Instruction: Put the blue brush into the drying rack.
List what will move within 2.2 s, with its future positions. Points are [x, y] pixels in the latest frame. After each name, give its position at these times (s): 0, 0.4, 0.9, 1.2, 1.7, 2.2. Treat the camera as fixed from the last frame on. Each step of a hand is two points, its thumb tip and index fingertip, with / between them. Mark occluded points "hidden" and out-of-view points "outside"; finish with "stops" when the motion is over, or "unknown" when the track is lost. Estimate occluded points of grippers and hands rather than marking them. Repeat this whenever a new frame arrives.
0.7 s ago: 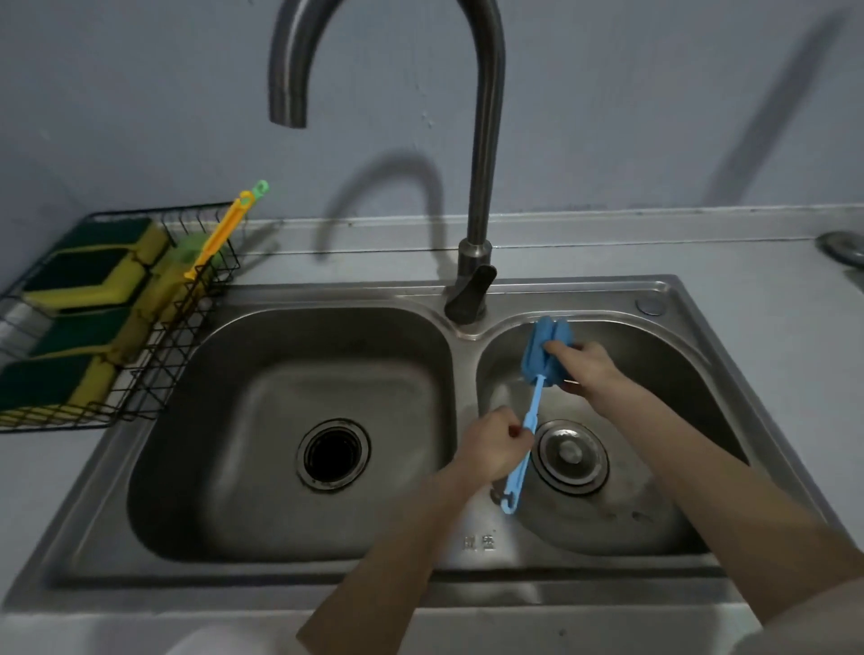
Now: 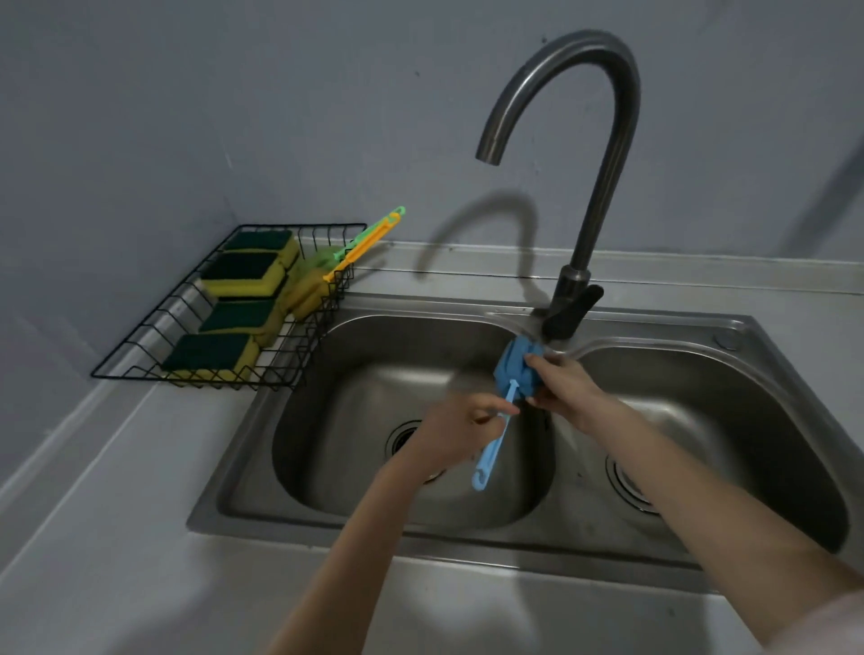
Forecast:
blue sponge brush: [508, 404] [421, 387] [340, 318] [326, 249] [292, 216] [336, 281]
left hand: [499, 412]/[512, 406] [403, 384]/[417, 376] [332, 303]/[344, 294] [296, 274]/[300, 234] [267, 273]/[269, 242] [298, 316]/[305, 297]
right hand: [519, 356]/[522, 358] [421, 367]/[419, 370] [342, 345]/[341, 331] [323, 261]/[313, 255] [290, 195]/[283, 203] [350, 252]/[346, 256]

